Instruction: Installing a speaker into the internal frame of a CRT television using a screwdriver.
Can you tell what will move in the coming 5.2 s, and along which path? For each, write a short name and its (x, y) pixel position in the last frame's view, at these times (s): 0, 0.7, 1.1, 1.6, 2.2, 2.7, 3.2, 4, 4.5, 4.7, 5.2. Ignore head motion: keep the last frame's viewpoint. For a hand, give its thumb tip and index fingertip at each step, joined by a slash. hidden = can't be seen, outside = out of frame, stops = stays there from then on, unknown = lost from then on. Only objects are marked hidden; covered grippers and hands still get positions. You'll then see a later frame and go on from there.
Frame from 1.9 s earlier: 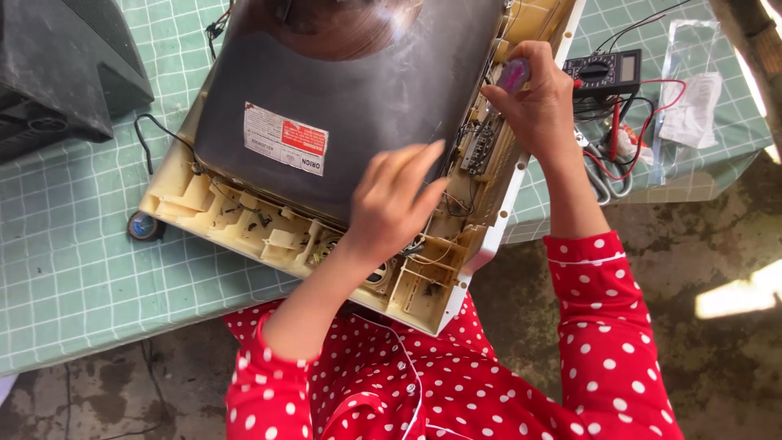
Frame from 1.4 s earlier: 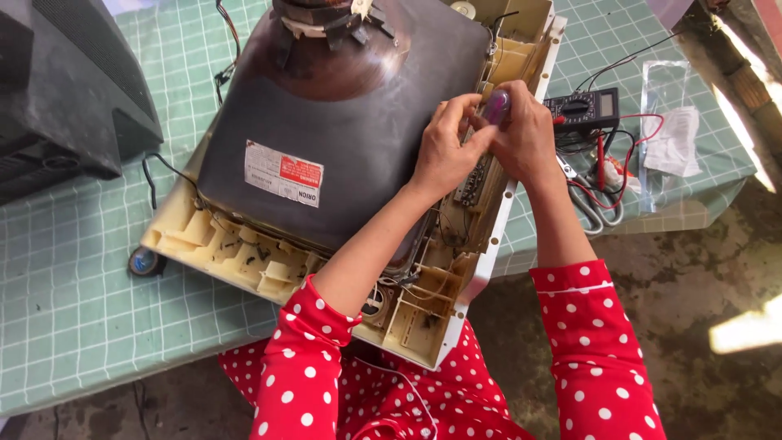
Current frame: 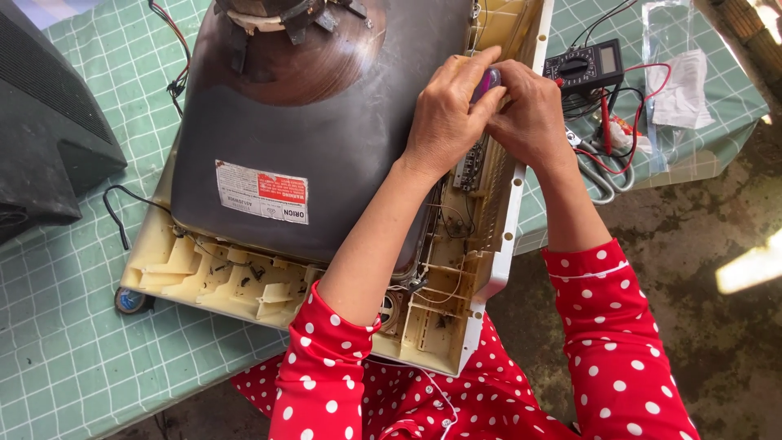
left hand: (498, 94)/(498, 52) (503, 94)/(502, 54) (500, 91)/(501, 49) (498, 92)/(503, 51) (502, 92)/(495, 31) (499, 97)/(502, 52) (517, 93)/(499, 50) (506, 94)/(500, 52) (504, 92)/(491, 59) (502, 96)/(500, 56) (499, 96)/(503, 53)

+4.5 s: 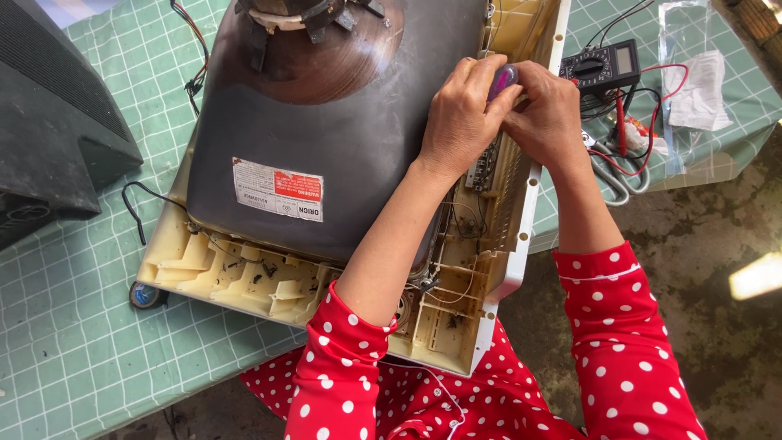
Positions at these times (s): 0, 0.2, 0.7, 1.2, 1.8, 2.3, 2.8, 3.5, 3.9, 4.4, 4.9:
left hand: (514, 92)/(502, 59) (512, 95)/(511, 55) (509, 96)/(513, 53) (520, 95)/(517, 61) (525, 96)/(508, 69) (521, 91)/(510, 65) (503, 94)/(511, 48) (519, 91)/(502, 57) (512, 92)/(507, 46) (499, 100)/(513, 57) (512, 98)/(512, 56)

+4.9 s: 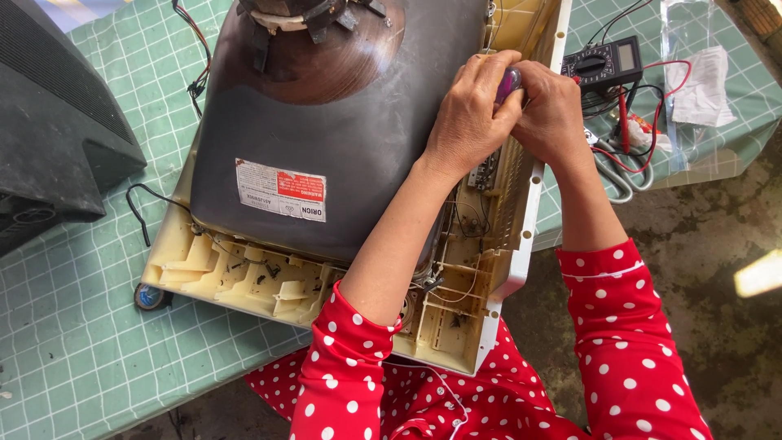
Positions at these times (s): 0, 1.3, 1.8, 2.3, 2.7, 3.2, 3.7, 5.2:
right hand: (493, 105)/(502, 91) (495, 103)/(498, 74) (496, 102)/(501, 78) (493, 103)/(499, 75) (496, 102)/(501, 73) (497, 101)/(504, 89) (498, 101)/(502, 86) (495, 105)/(499, 73)

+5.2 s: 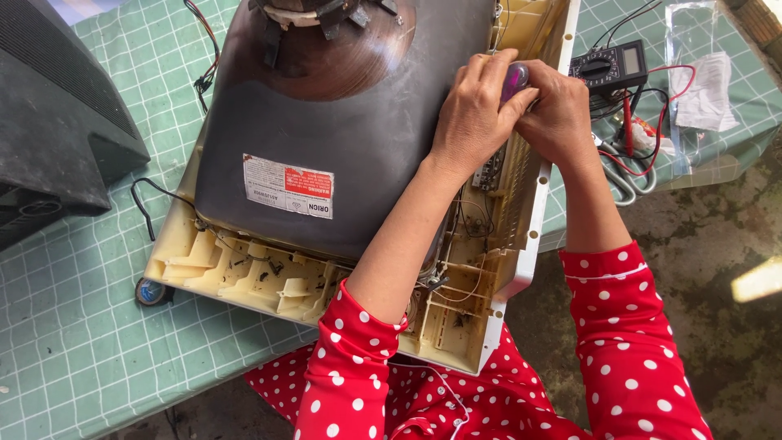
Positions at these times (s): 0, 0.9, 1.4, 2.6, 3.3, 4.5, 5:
left hand: (531, 91)/(514, 53) (522, 92)/(519, 58) (513, 85)/(512, 53) (520, 91)/(504, 53) (519, 95)/(521, 58) (523, 92)/(505, 72) (520, 91)/(505, 68)
right hand: (503, 105)/(508, 73) (506, 105)/(510, 70) (503, 105)/(509, 70) (498, 112)/(506, 76) (506, 105)/(517, 84) (505, 106)/(519, 93) (507, 110)/(513, 96)

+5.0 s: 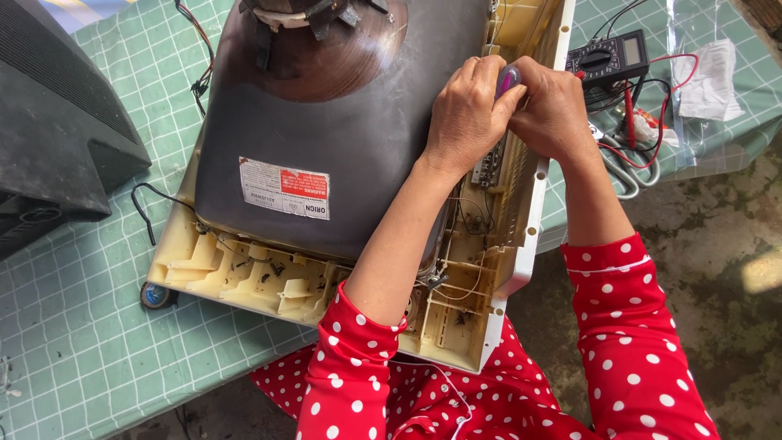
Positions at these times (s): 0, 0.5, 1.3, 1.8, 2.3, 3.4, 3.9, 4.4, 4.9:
purple-handled screwdriver: (507, 82) (510, 82) (520, 90) (531, 82) (748, 119) (700, 122) (544, 141) (538, 153) (521, 167)
left hand: (517, 90)/(501, 67) (521, 94)/(507, 58) (360, 307)/(349, 298) (357, 319)/(360, 303) (361, 326)/(363, 304) (364, 326)/(366, 303) (369, 324)/(371, 301) (380, 331)/(381, 304) (387, 332)/(386, 302)
right hand: (505, 109)/(511, 95) (503, 101)/(514, 92) (508, 94)/(519, 90) (520, 82)/(536, 76) (751, 108)/(769, 102) (712, 117)/(730, 95) (534, 148)/(542, 123) (519, 160)/(531, 143) (505, 172)/(517, 155)

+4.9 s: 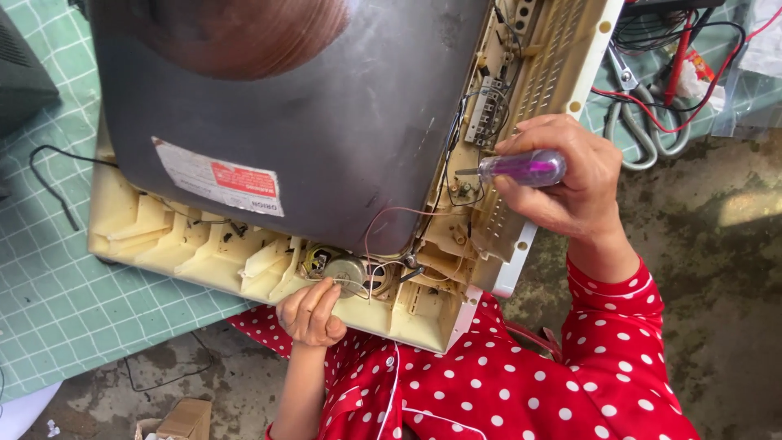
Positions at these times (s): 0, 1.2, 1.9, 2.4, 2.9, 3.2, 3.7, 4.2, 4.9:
purple-handled screwdriver: (516, 169) (507, 169) (507, 168) (521, 160) (589, 168) (604, 152) (581, 116) (576, 138) (535, 226)
small dark screw: hidden hidden hidden hidden (461, 200) (424, 218) (397, 222) (347, 247) (355, 259)
left hand: (338, 323)/(344, 285) (341, 327)/(346, 289) (340, 321)/(342, 286) (336, 317)/(340, 283) (330, 311)/(328, 292) (340, 304)/(313, 297) (397, 250)/(364, 230) (353, 243)/(344, 244) (356, 255)/(347, 255)
right hand: (493, 172)/(513, 150) (482, 165)/(497, 154) (487, 171)/(496, 155) (498, 162)/(512, 143) (595, 154)/(620, 130) (667, 115)/(674, 98) (673, 54)/(668, 34) (673, 75)/(658, 57) (617, 220)/(629, 164)

